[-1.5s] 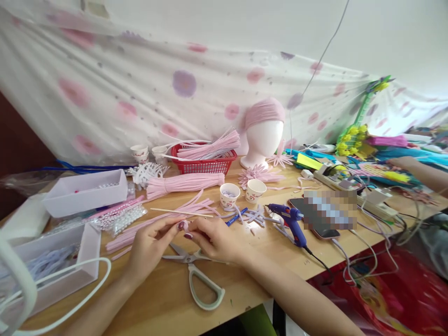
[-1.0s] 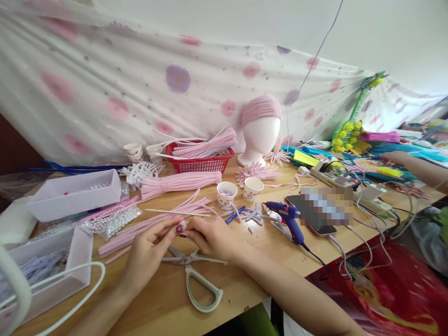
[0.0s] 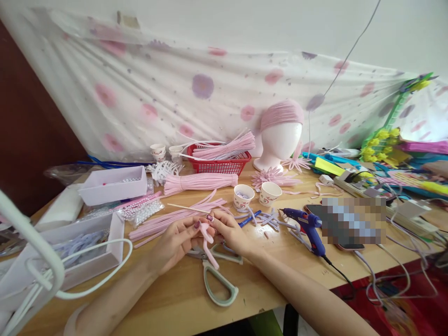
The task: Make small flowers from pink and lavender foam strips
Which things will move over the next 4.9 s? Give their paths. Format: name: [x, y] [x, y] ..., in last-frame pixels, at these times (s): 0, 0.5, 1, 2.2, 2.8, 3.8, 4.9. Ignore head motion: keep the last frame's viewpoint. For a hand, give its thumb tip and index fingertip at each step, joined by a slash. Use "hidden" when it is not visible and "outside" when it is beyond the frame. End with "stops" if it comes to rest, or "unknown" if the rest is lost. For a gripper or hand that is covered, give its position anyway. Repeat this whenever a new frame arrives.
pink foam strip piece: [204, 230] [203, 236] [199, 231] [198, 222] [201, 224] stops
left hand: [204, 225]/[209, 226] [203, 229]/[201, 230] [202, 226]/[199, 227] [198, 219]/[193, 218] [198, 224]/[203, 221] [201, 223]/[196, 237] [199, 222]/[194, 236]
right hand: [206, 217]/[213, 228] [213, 208]/[219, 222] [223, 199]/[228, 212] [197, 229]/[200, 241] [200, 227]/[202, 237] [211, 232]/[204, 234] [206, 232]/[206, 241]

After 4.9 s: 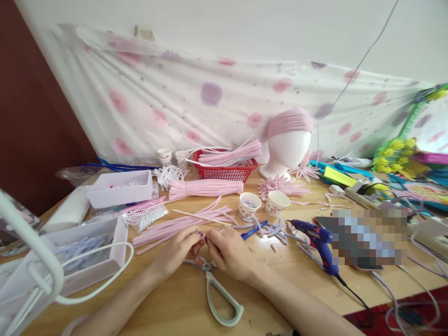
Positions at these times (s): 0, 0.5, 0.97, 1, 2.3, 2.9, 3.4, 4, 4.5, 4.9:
left hand: [204, 231]/[199, 246] [198, 235]/[205, 238] [199, 227]/[202, 232] [199, 227]/[201, 231] [198, 230]/[205, 234] [200, 236]/[206, 242] [202, 236]/[205, 242] [203, 240]/[205, 245] [202, 242]/[206, 247] [203, 237]/[203, 245]
right hand: [211, 242]/[210, 251] [210, 240]/[213, 244] [212, 232]/[210, 233] [213, 231]/[213, 232] [213, 240]/[207, 245] [213, 240]/[211, 248] [210, 240]/[212, 248] [212, 242]/[212, 249] stops

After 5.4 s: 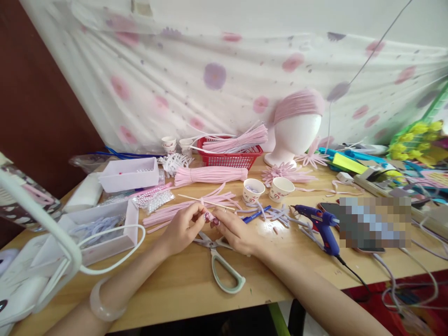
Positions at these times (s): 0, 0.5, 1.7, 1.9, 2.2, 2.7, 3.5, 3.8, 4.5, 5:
pink foam strip piece: [208, 214] [208, 210] [211, 206] [212, 208] [211, 209] [209, 207] [210, 207] [209, 211] [208, 205] [210, 210]
left hand: [206, 215]/[208, 220] [203, 218]/[208, 222] [207, 215]/[207, 223] [203, 217]/[209, 222] [206, 219]/[210, 223] [207, 215]/[213, 220] [208, 219]/[212, 226] [206, 220]/[209, 227] [206, 220]/[213, 222] [211, 224]/[212, 224]
right hand: [216, 223]/[212, 229] [215, 221]/[213, 229] [216, 218]/[213, 227] [216, 222]/[211, 229] [216, 223]/[214, 232] [219, 219]/[216, 226] [216, 214]/[211, 214] [213, 217]/[209, 214] [218, 222]/[211, 206] [214, 214]/[214, 220]

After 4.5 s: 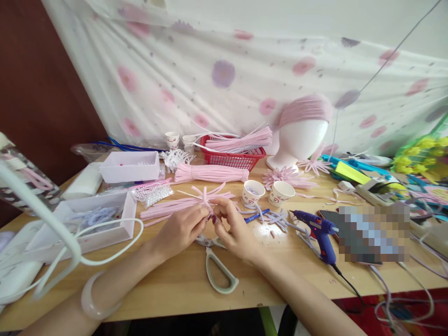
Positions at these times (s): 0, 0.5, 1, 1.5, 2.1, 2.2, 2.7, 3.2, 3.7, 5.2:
pink foam strip piece: [206, 203] [208, 208] [207, 209] [209, 212] [209, 209] [210, 208] [213, 208] [211, 211] stops
left hand: [204, 218]/[210, 220] [209, 222]/[209, 222] [210, 224]/[208, 229] [211, 224]/[211, 232] [214, 217]/[213, 226] [214, 217]/[212, 225] [217, 216]/[215, 228] [211, 213]/[212, 222] [207, 210]/[206, 220] [209, 215]/[202, 227]
right hand: [216, 221]/[209, 204] [212, 212]/[212, 219] [212, 213]/[215, 220] [215, 212]/[217, 220] [216, 209]/[216, 211] [215, 210]/[217, 208] [216, 215]/[222, 213] [230, 206]/[228, 211] [212, 220]/[209, 231] [212, 220]/[212, 232]

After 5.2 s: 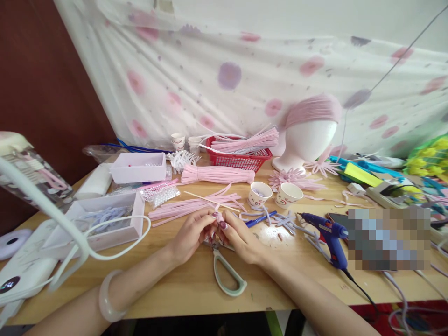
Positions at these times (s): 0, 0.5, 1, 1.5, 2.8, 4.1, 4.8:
pink foam strip piece: [218, 216] [218, 216] [217, 219] [218, 215] [218, 206] [219, 215] [219, 213]
left hand: [218, 217]/[211, 229] [217, 216]/[212, 230] [218, 218]/[212, 226] [220, 219]/[217, 230] [224, 220]/[221, 225] [226, 224]/[220, 231] [224, 216]/[221, 224]
right hand: [220, 222]/[220, 234] [220, 221]/[223, 234] [221, 226]/[224, 234] [221, 225]/[222, 235] [219, 225]/[218, 225] [220, 230]/[220, 240] [220, 221]/[221, 234]

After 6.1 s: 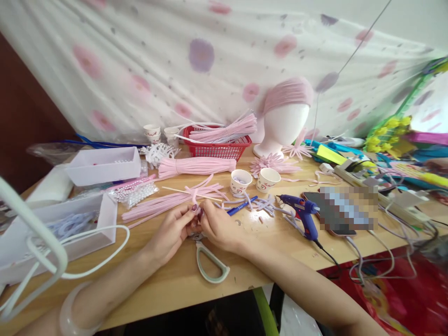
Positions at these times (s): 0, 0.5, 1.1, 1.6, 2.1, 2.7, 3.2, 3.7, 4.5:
pink foam strip piece: [196, 203] [195, 200] [197, 203] [199, 205] [199, 204] [196, 203] [196, 214] [200, 211] [195, 203]
left hand: [203, 211]/[199, 217] [194, 199]/[196, 212] [200, 206]/[196, 216] [201, 211]/[197, 219] [198, 211]/[197, 223] [198, 212]/[195, 224] [194, 205]/[192, 218] [198, 210]/[199, 205] [197, 206]/[194, 209]
right hand: [201, 216]/[201, 218] [201, 206]/[201, 215] [202, 216]/[202, 221] [196, 210]/[206, 216] [197, 208]/[200, 221] [199, 207]/[205, 223] [198, 212]/[203, 224] [202, 206]/[207, 218] [201, 209]/[205, 216]

